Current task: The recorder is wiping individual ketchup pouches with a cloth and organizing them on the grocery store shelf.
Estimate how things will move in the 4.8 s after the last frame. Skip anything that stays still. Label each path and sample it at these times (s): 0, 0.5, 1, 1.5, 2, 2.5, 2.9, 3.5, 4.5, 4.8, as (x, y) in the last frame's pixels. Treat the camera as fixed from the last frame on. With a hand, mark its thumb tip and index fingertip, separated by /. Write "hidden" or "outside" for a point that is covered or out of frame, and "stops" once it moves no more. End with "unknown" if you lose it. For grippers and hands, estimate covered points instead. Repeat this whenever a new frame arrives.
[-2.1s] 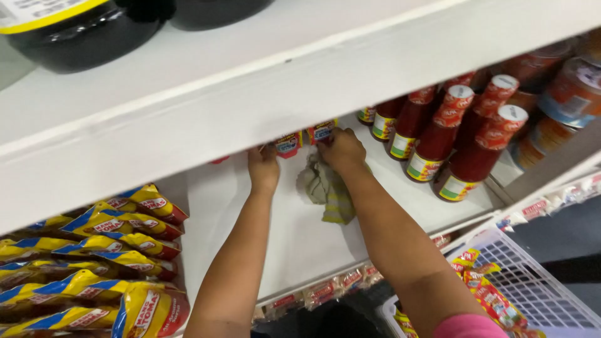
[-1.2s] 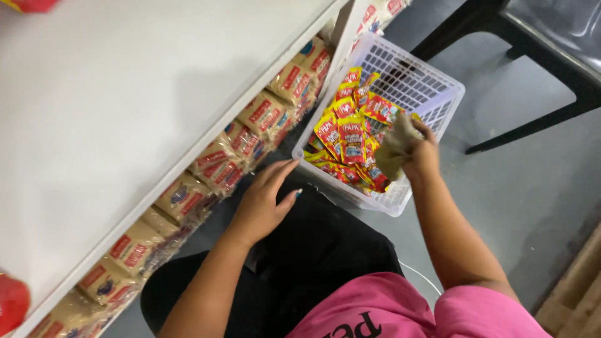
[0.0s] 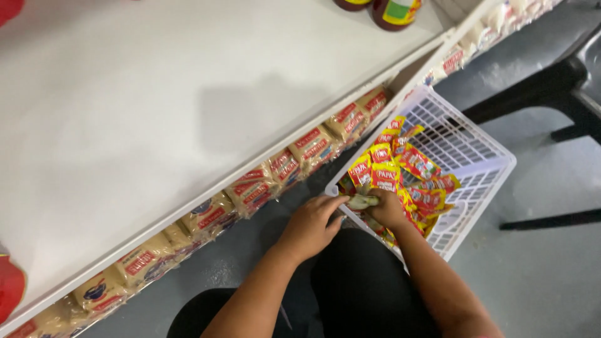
grey and yellow striped cloth: (362, 202) (404, 165) (309, 194) (306, 204) (307, 192) (379, 157) (408, 157) (346, 170) (352, 158) (335, 181)
red and yellow ketchup pouch: hidden (353, 202) (357, 150) (342, 174) (349, 183) (357, 192) (354, 196) (329, 207) (328, 191) (313, 180)
left hand: (339, 219)/(348, 198) (331, 229)/(335, 190) (305, 193)/(328, 184) (307, 186)/(336, 184) (312, 197)/(323, 175) (354, 206)/(331, 163) (337, 195)/(362, 190) (317, 187)/(353, 191) (321, 175)/(334, 169) (307, 179)/(317, 161)
right hand: (367, 210)/(365, 198) (408, 187)/(419, 154) (320, 251)/(307, 195) (300, 263)/(295, 221) (296, 247)/(299, 199) (383, 173)/(384, 171) (386, 182)/(416, 156) (341, 200)/(342, 167) (336, 193)/(345, 158) (322, 224)/(319, 196)

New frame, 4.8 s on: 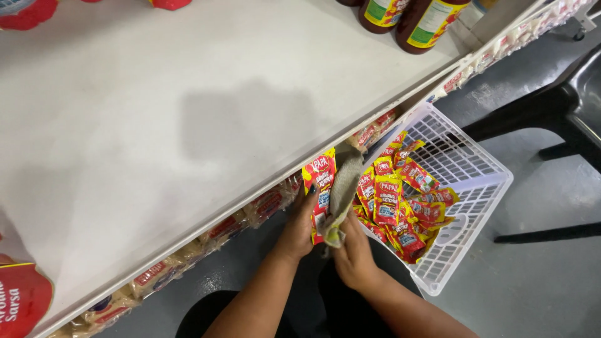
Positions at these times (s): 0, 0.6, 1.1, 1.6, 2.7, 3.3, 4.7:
grey and yellow striped cloth: (343, 192) (375, 291) (217, 252) (153, 111) (164, 116) (162, 126) (359, 215)
red and yellow ketchup pouch: (320, 192) (333, 240) (13, 125) (86, 21) (91, 4) (72, 11) (72, 11)
left hand: (315, 191)/(322, 173) (335, 245)/(343, 212) (173, 142)/outside (115, 61)/(21, 19) (128, 58)/(54, 21) outside (347, 252)/(348, 227)
right hand: (330, 236)/(326, 208) (368, 276)/(346, 253) (200, 186)/(193, 164) (150, 59)/(147, 53) (146, 66)/(143, 48) (84, 37)/outside (361, 219)/(358, 208)

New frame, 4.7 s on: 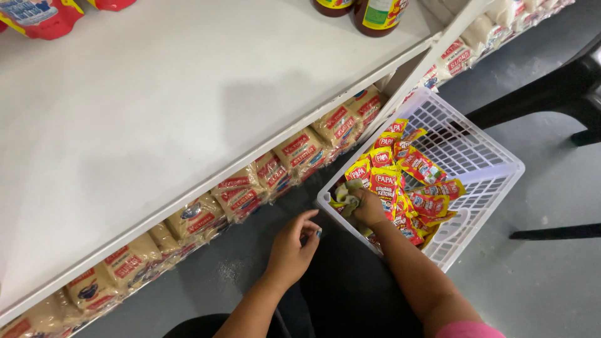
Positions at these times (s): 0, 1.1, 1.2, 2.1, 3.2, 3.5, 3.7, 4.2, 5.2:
grey and yellow striped cloth: (349, 202) (339, 191) (341, 189) (310, 179) (239, 231) (248, 232) (241, 305) (312, 241) (221, 223)
red and yellow ketchup pouch: hidden hidden hidden (272, 218) (245, 259) (211, 217) (178, 246) (253, 202) hidden
left hand: (315, 238)/(317, 213) (321, 248)/(330, 229) (320, 249)/(329, 230) (256, 234)/(284, 200) (244, 228)/(271, 220) (236, 255)/(231, 223) (219, 272)/(224, 211) (258, 245)/(263, 204) (232, 274)/(267, 239)
right hand: (351, 206)/(348, 195) (343, 203)/(341, 194) (346, 201)/(345, 194) (293, 186)/(310, 173) (237, 281)/(231, 217) (248, 270)/(243, 225) (246, 280)/(255, 222) (312, 212)/(347, 181) (223, 277)/(208, 231)

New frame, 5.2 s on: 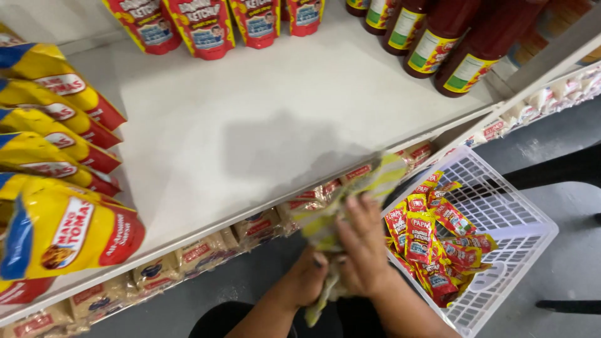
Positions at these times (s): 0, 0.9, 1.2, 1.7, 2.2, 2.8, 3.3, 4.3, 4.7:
grey and yellow striped cloth: (343, 211) (297, 246) (252, 154) (241, 150) (243, 157) (242, 156) (311, 168) (305, 159) (302, 165)
red and yellow ketchup pouch: hidden (184, 164) (171, 76) (182, 78) hidden hidden (160, 6) stops
left hand: (325, 261)/(345, 240) (194, 172)/(151, 134) (200, 85)/(139, 61) (182, 81)/(146, 70) (191, 71)/(161, 58) (188, 39)/(162, 24) (273, 160)/(268, 148) (280, 145)/(262, 138) (278, 160)/(264, 144)
right hand: (337, 254)/(336, 215) (258, 218)/(245, 156) (199, 110)/(201, 105) (206, 103)/(195, 62) (205, 106)/(201, 82) (193, 91)/(193, 71) (304, 161)/(307, 148) (308, 172)/(307, 153) (300, 177)/(308, 159)

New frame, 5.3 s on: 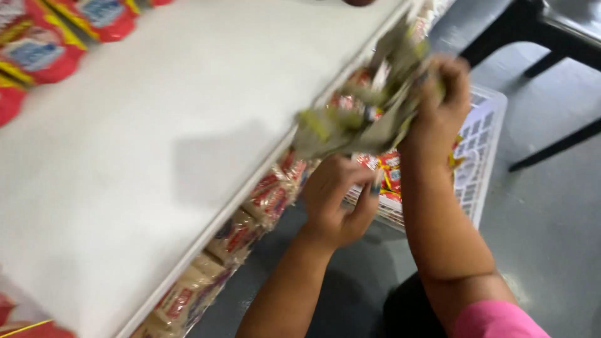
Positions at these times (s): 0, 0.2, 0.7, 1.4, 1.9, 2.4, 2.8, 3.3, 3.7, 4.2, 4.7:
grey and yellow striped cloth: (376, 103) (467, 81) (371, 163) (402, 129) (319, 141) (259, 150) (226, 179) (167, 203) (150, 192) (239, 160) (214, 133)
red and yellow ketchup pouch: hidden hidden hidden (381, 134) (287, 169) (230, 148) (194, 174) (96, 175) (26, 68) (188, 64) (250, 133)
left hand: (371, 187)/(378, 178) (396, 218)/(405, 198) (358, 211)/(357, 212) (372, 169)/(368, 136) (291, 200)/(265, 94) (263, 172)/(267, 131) (225, 231)/(257, 189) (69, 281)/(144, 154) outside/(31, 25) (149, 75)/(200, 49) (208, 106)/(227, 77)
right hand: (420, 80)/(428, 69) (496, 54)/(502, 35) (364, 151)/(375, 148) (397, 128)/(396, 100) (325, 250)/(318, 151) (293, 244)/(254, 166) (267, 263)/(219, 213) (170, 268)/(165, 153) (118, 209)/(104, 84) (223, 87)/(256, 37) (207, 93)/outside

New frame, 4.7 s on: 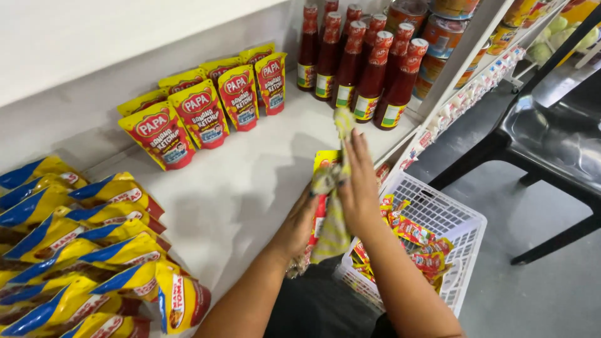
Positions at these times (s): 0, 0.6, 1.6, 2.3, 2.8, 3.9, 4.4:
grey and yellow striped cloth: (335, 192) (311, 198) (313, 215) (275, 214) (252, 175) (410, 230) (437, 199)
red and yellow ketchup pouch: (322, 192) (297, 151) (272, 161) (221, 152) (202, 135) (234, 134) (234, 134)
left hand: (300, 173)/(312, 158) (298, 177)/(314, 162) (265, 178)/(269, 152) (259, 152)/(180, 146) (230, 157)/(196, 150) (393, 189)/(394, 178) (359, 241)/(356, 244)
right hand: (341, 176)/(345, 137) (307, 245)/(286, 204) (324, 243)/(301, 237) (260, 169)/(254, 166) (230, 144)/(225, 139) (416, 216)/(414, 200) (446, 208)/(454, 180)

